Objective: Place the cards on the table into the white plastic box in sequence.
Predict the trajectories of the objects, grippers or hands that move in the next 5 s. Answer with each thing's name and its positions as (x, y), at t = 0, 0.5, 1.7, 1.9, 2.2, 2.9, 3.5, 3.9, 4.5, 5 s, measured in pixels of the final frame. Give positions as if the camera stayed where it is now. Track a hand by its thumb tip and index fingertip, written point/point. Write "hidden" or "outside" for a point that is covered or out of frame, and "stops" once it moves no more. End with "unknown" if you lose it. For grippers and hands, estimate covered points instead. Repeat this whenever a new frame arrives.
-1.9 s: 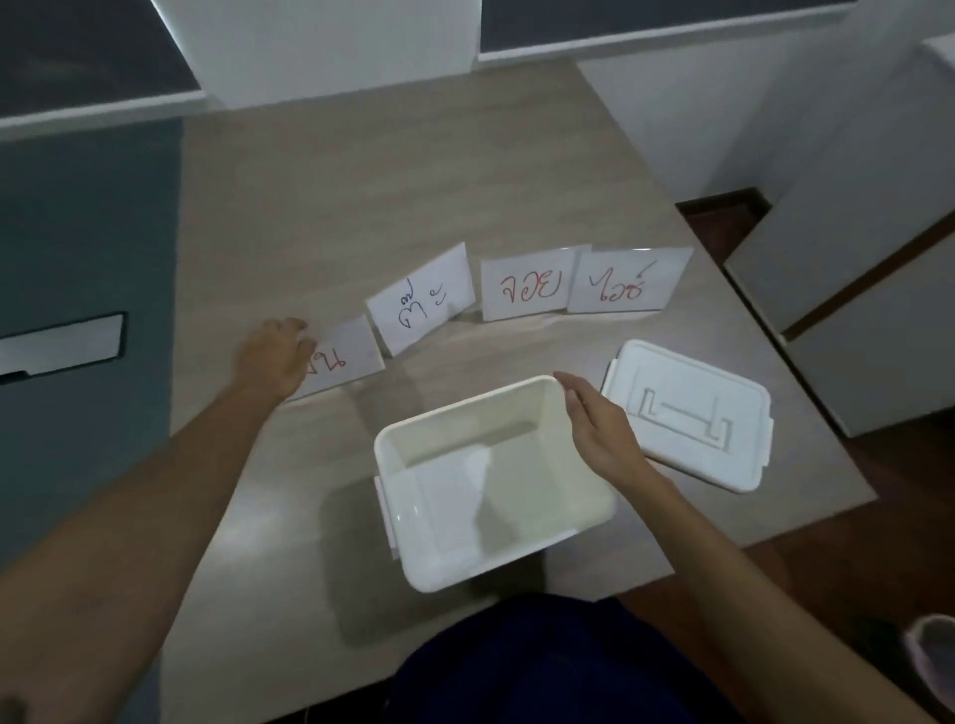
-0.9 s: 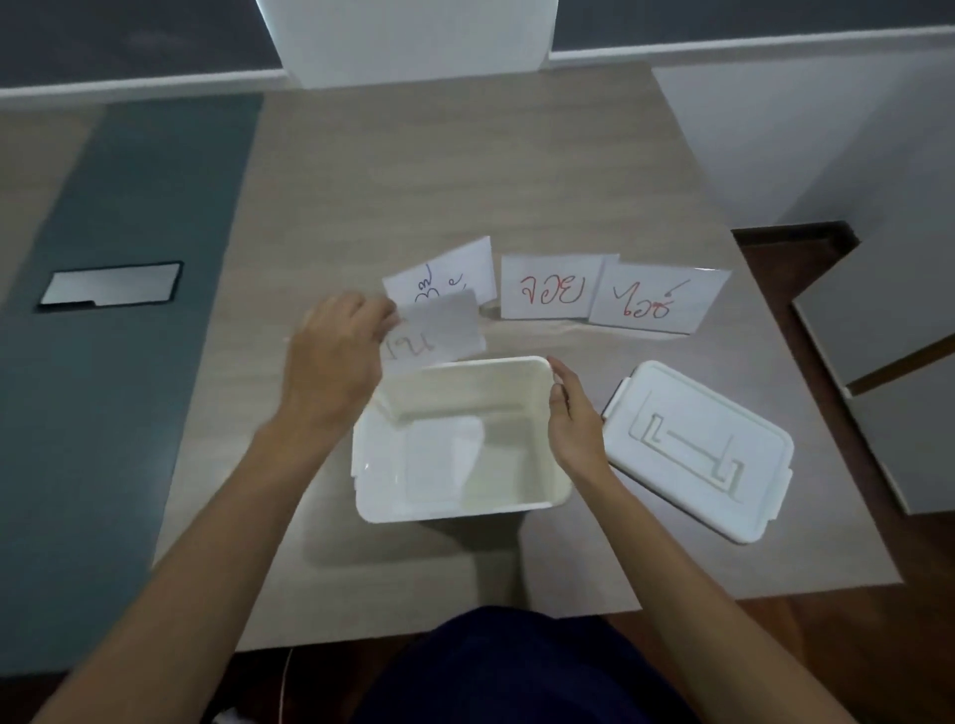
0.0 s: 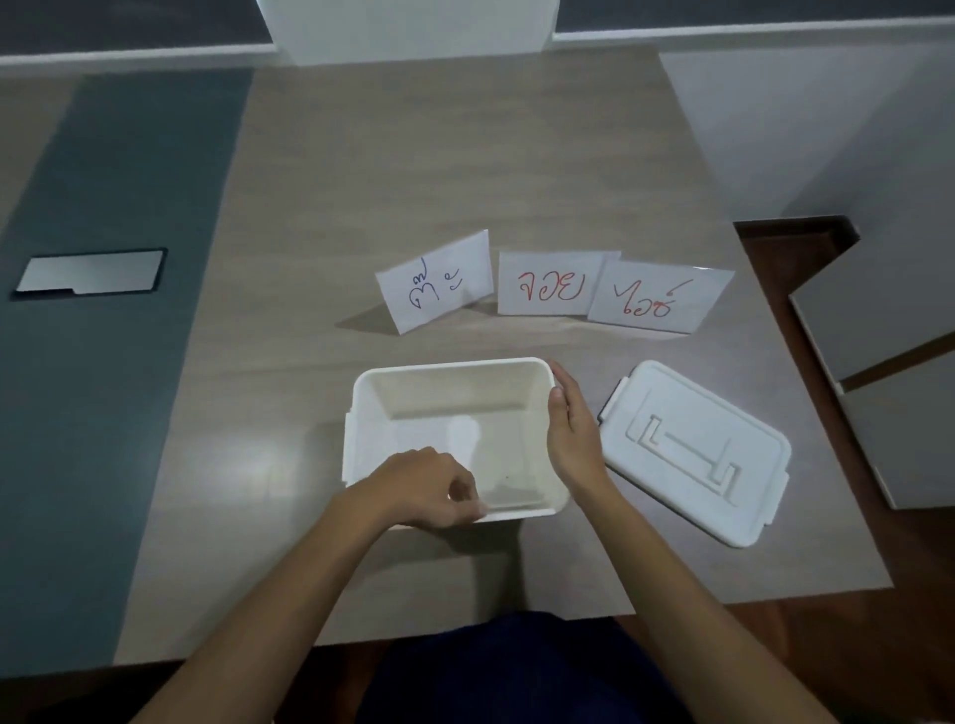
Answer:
white name card with red writing ending in น: (480, 505) (459, 486) (459, 486) (459, 486) hidden hidden hidden hidden hidden hidden
white name card with blue writing: (436, 281) (440, 271) (462, 413) (470, 444) (466, 474) (433, 436) (433, 436) (433, 436) (433, 436) hidden
white name card with red writing จอย: (551, 284) (551, 284) (551, 284) (551, 284) (551, 284) (551, 284) (550, 285) (519, 274) (470, 334) (462, 440)
white plastic box: (455, 440) (456, 435) (459, 427) (459, 427) (458, 425) (463, 430) (470, 415) (475, 403) stops
left hand: (484, 507)/(474, 507) (452, 277)/(441, 250) (407, 407)/(446, 388) (431, 437)/(470, 423) (443, 468)/(472, 473) (358, 390)/(354, 353) (359, 373)/(366, 347) (366, 362)/(373, 337) stops
right hand: (559, 387)/(550, 362) (559, 381)/(550, 357) (561, 375)/(547, 352) (560, 374)/(547, 352) (561, 376)/(546, 352) (559, 350)/(561, 325) (547, 274)/(547, 246) (533, 261)/(527, 255) (487, 307)/(480, 291) (458, 424)/(447, 418)

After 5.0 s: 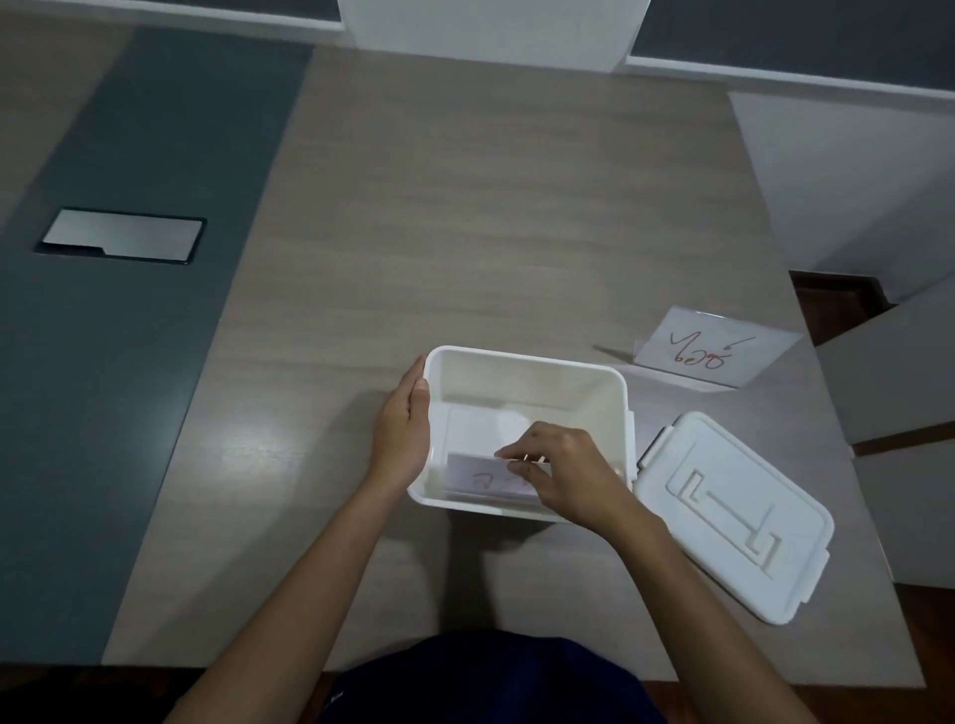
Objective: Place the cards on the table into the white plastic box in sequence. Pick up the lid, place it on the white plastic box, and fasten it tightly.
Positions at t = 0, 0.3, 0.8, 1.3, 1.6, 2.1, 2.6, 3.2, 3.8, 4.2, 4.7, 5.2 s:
white name card with red writing จอย: (507, 478) (504, 491) (533, 485) (533, 485) (533, 485) (533, 485) hidden hidden hidden hidden hidden hidden
white name card with red writing ไอซ์: (710, 348) (710, 348) (710, 348) (714, 352) (674, 356) (583, 308) (528, 456) (520, 476) (560, 483) stops
left hand: (417, 382)/(424, 357) (418, 382)/(427, 356) (423, 379)/(430, 352) (434, 371)/(445, 345) (434, 372)/(445, 346) (436, 369)/(445, 346) (433, 372)/(443, 348) (433, 372)/(445, 348) (439, 371)/(448, 347) (556, 325)/(533, 286) (759, 432)/(717, 401) (724, 470)/(667, 444)
right hand: (510, 462)/(498, 454) (501, 467)/(506, 480) (610, 351)/(610, 331) (713, 351)/(717, 324) (687, 350)/(681, 342) (620, 300)/(620, 284) (533, 432)/(514, 422) (509, 462)/(497, 451) (732, 429)/(745, 415) (796, 509)/(817, 505) (828, 560)/(864, 566) (816, 561)/(824, 570)

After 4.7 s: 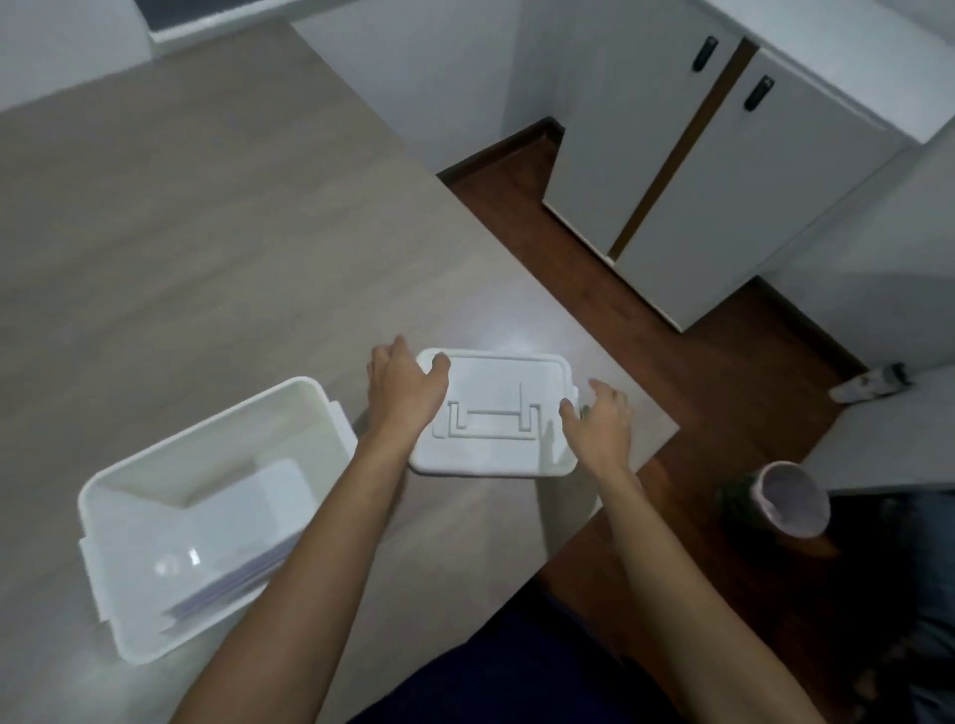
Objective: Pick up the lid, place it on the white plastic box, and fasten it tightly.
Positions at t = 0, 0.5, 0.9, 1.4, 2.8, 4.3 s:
white plastic lid with handle: (491, 413) (494, 411) (505, 379) (422, 349) (234, 501) (185, 437)
white plastic box: (218, 515) (218, 515) (218, 515) (218, 515) (218, 515) (198, 466)
left hand: (437, 355)/(404, 346) (456, 393)/(411, 400) (455, 363)/(421, 360) (342, 336)/(290, 321) (146, 557)/(135, 555) (95, 484)/(44, 477)
right hand: (565, 400)/(593, 383) (565, 403)/(579, 401) (585, 373)/(596, 372) (523, 331)/(539, 323) (324, 421)/(355, 394) (284, 352)/(286, 344)

